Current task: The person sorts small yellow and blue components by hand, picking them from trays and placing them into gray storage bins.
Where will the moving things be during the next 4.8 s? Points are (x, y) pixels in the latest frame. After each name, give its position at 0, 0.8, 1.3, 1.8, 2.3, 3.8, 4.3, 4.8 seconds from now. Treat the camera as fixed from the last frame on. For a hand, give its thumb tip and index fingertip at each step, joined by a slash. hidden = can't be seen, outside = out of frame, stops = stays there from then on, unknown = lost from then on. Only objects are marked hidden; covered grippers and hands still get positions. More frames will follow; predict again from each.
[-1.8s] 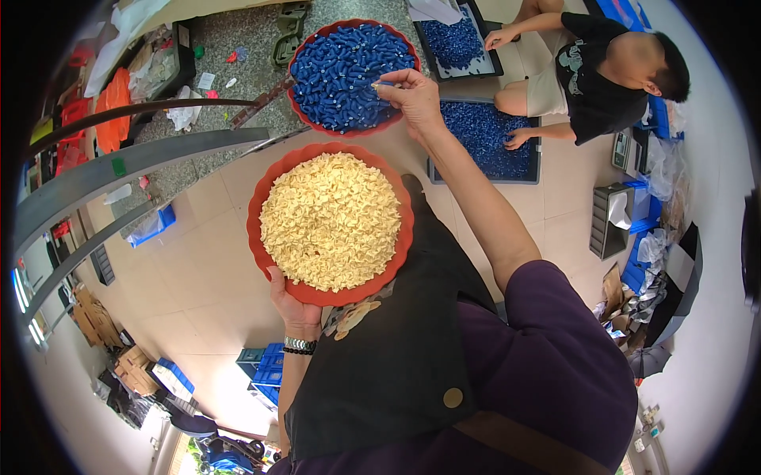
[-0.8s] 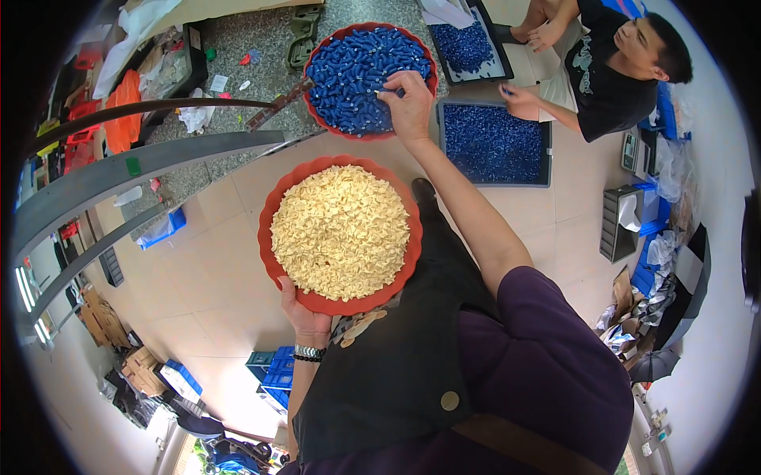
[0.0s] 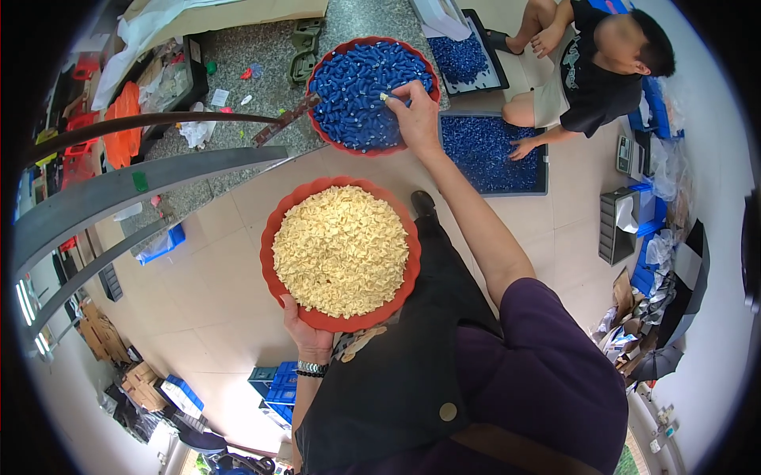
red bowl of yellow components: (340, 253) (349, 250) (404, 221) (438, 233) (471, 274) (545, 273) (539, 273) (546, 275)
small bunch of blue components: hidden (410, 99) (495, 141) (438, 233) (469, 274) (547, 265) (540, 268) (548, 267)
left hand: (283, 294)/(298, 271) (289, 289)/(305, 267) (329, 254)/(345, 232) (363, 251)/(379, 232) (393, 279)/(410, 262) (510, 193)/(507, 215) (496, 202)/(498, 214) (499, 215)/(504, 219)
right hand: (390, 99)/(400, 94) (403, 101)/(409, 94) (491, 117)/(479, 108) (529, 226)/(527, 213) (536, 289)/(522, 257) (574, 332)/(587, 307) (567, 340)/(581, 315) (604, 341)/(594, 308)

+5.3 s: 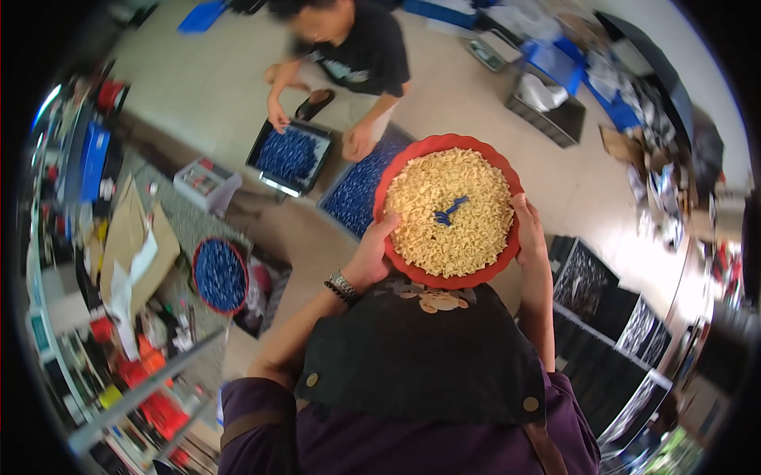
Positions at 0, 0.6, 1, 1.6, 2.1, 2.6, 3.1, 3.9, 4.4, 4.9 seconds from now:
red bowl of yellow components: (449, 211) (427, 202) (397, 226) (388, 238) (426, 198) (404, 207) (396, 244) (396, 273) (402, 249) (393, 251)
black tray of blue components: (289, 156) (289, 156) (289, 156) (289, 156) (289, 156) (289, 156) (289, 156) (313, 141) (360, 147) (383, 187)
small bunch of blue components: (448, 213) (426, 202) (395, 230) (388, 243) (426, 201) (404, 211) (396, 249) (396, 277) (401, 255) (392, 256)
left hand: (396, 214)/(409, 207) (372, 228)/(391, 215) (346, 276)/(358, 254) (337, 284)/(347, 264) (371, 231)/(381, 226) (347, 237)/(357, 230) (349, 271)/(356, 267) (358, 296)/(363, 296) (359, 278)/(366, 271) (357, 298)/(363, 279)
right hand: (521, 190)/(501, 190) (476, 145)/(460, 157) (434, 130)/(412, 158) (365, 160)/(362, 178) (431, 141)/(430, 153) (365, 141)/(364, 144) (352, 146)/(362, 155) (347, 159)/(351, 154) (425, 170)/(421, 167) (466, 190)/(464, 189)

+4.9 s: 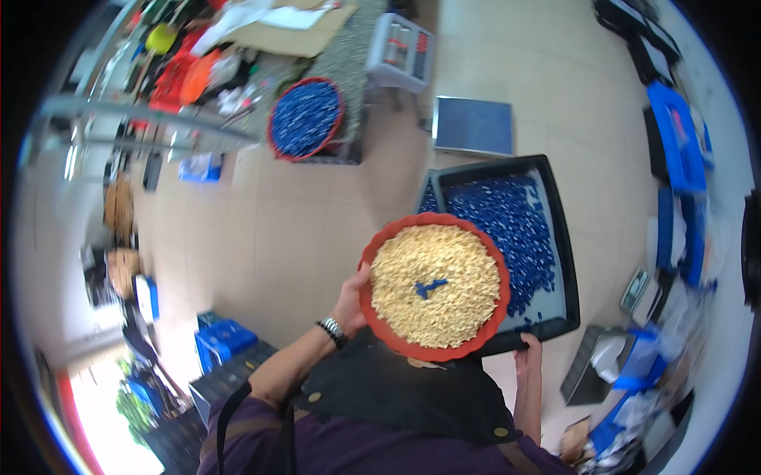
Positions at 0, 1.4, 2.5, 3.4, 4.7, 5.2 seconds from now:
red bowl of yellow components: (434, 286) (359, 306) (353, 304) (345, 298) stops
black tray of blue components: (505, 252) (394, 268) (391, 207) (443, 204) (434, 218) (434, 218)
small bunch of blue components: (428, 287) (356, 307) (350, 306) (342, 300) stops
left hand: (366, 263)/(391, 261) (314, 328)/(326, 313) (310, 334)/(318, 315) (308, 327)/(315, 307) (303, 318)/(309, 297) (306, 324)/(310, 305)
right hand: (522, 336)/(524, 332) (477, 298)/(474, 282) (451, 251)/(456, 251) (467, 254)/(470, 254) (454, 248)/(460, 242) (432, 206)/(434, 198)

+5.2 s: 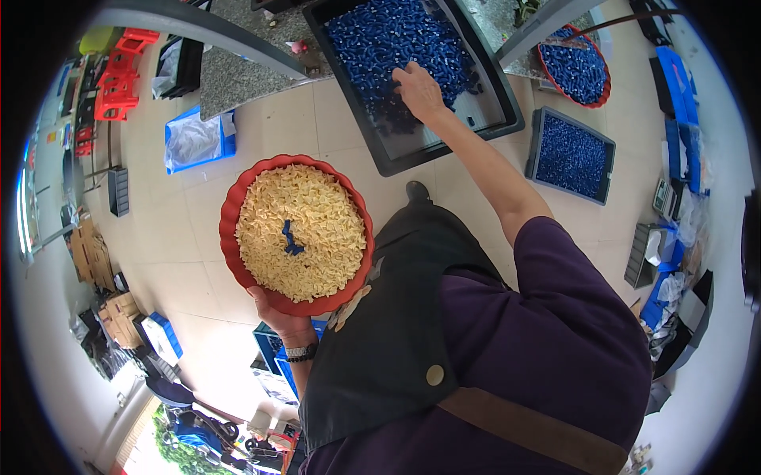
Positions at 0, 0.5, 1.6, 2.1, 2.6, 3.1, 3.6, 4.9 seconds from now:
red bowl of yellow components: (297, 235) (297, 233) (314, 217) (321, 214) (308, 196) (321, 188) (339, 184) (316, 208)
small bunch of blue components: (291, 239) (290, 238) (308, 219) (317, 210) (301, 196) (317, 186) (335, 181) (311, 209)
small bunch of blue components: hidden (412, 76) (419, 99) (464, 164) (458, 204) (431, 254) (406, 261) hidden
left hand: (251, 286)/(259, 261) (253, 288)/(259, 260) (253, 264)/(263, 236) (254, 252)/(266, 224) (235, 230)/(257, 205) (245, 190)/(276, 176) (263, 166)/(301, 161) (246, 234)/(265, 212)
right hand: (399, 88)/(397, 76) (414, 69)/(409, 63) (426, 91)/(410, 77) (470, 150)/(454, 136) (456, 203)/(460, 184) (436, 248)/(439, 239) (418, 257)/(419, 247) (434, 127)/(422, 140)

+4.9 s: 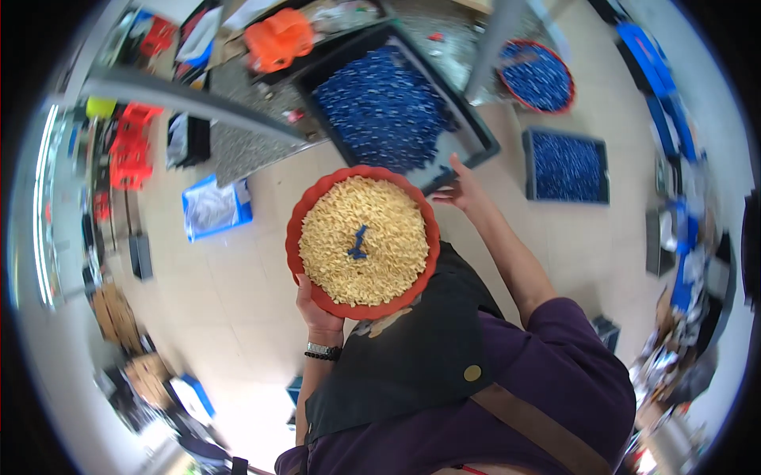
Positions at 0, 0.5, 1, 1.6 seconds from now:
red bowl of yellow components: (363, 242) (371, 245) (370, 246) (288, 271)
black tray of blue components: (392, 110) (430, 129) (439, 180) (257, 174)
small bunch of blue components: (358, 243) (370, 246) (369, 247) (287, 275)
left hand: (298, 274)/(312, 253) (317, 288)/(334, 267) (326, 282)/(339, 263) (266, 315)/(269, 300)
right hand: (452, 154)/(441, 168) (510, 195)/(511, 194) (521, 230)/(523, 233) (379, 182)/(376, 184)

